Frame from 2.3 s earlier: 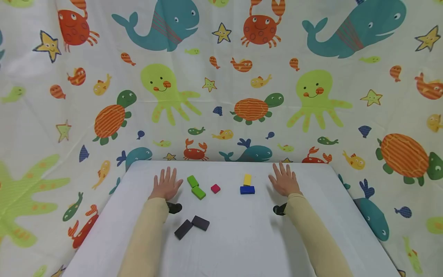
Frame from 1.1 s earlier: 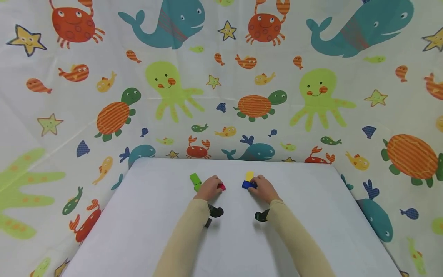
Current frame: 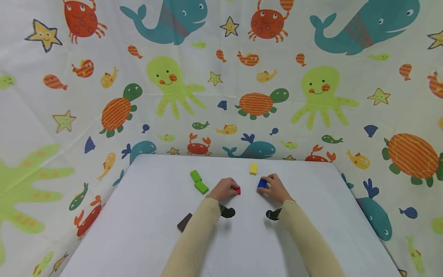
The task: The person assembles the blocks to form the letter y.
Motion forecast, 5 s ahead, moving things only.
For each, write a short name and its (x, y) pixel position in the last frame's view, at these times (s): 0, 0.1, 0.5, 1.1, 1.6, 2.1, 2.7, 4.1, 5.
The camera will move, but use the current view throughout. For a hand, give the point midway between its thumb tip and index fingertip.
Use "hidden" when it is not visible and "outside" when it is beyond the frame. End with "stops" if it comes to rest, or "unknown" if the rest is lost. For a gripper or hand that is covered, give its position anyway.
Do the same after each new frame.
blue block: (262, 184) (262, 185) (260, 183) (255, 182) (254, 183) (252, 183) stops
right hand: (257, 185) (257, 185) (255, 185) (250, 184) (249, 184) (248, 184) (247, 184) (247, 183) (249, 177)

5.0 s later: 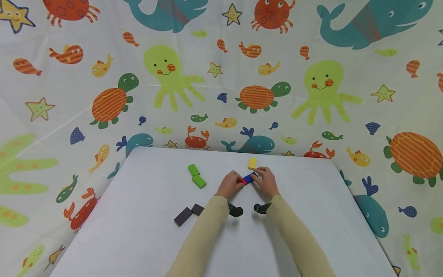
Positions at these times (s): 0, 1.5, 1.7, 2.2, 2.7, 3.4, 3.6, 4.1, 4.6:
yellow block: (252, 163) (252, 163) (252, 164) (261, 164) (261, 165) (261, 167) stops
right hand: (248, 173) (248, 164) (249, 165) (259, 166) (258, 165) (257, 169) stops

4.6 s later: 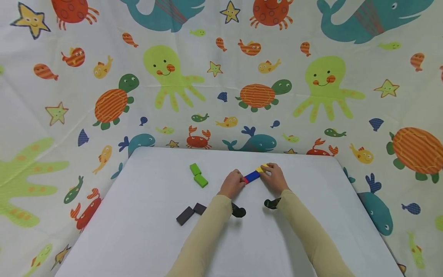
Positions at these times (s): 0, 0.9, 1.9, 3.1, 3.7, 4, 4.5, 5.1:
left hand: (241, 184) (242, 185) (242, 185) (198, 173) (198, 178) (198, 179) (201, 180) (207, 182)
right hand: (258, 170) (258, 171) (259, 170) (246, 178) (243, 180) stops

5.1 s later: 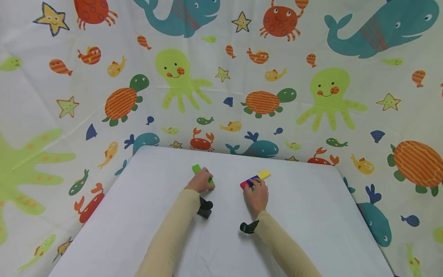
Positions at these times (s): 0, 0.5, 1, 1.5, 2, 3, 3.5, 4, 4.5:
green block: (210, 181) (216, 181) (219, 181) (226, 181) (232, 178) (241, 178) stops
left hand: (209, 183) (215, 183) (216, 183) (223, 183) (229, 181) (237, 180) stops

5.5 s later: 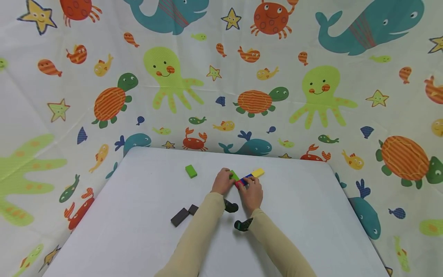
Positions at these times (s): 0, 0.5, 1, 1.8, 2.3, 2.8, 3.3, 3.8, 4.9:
green block: (190, 171) (190, 171) (190, 171) (190, 169) (192, 171) (197, 172) (206, 172) (207, 171) (217, 171)
left hand: (230, 179) (230, 178) (230, 178) (189, 169) (188, 174) (191, 174) (201, 173) (202, 173) (210, 172)

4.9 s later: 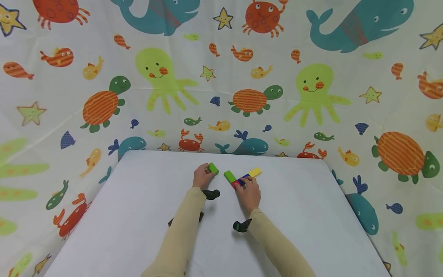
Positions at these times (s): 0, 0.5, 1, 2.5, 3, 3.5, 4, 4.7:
green block: (213, 168) (218, 168) (222, 167) stops
left hand: (207, 170) (211, 169) (218, 171) (218, 167) (219, 167) (218, 167) (216, 167) (207, 191)

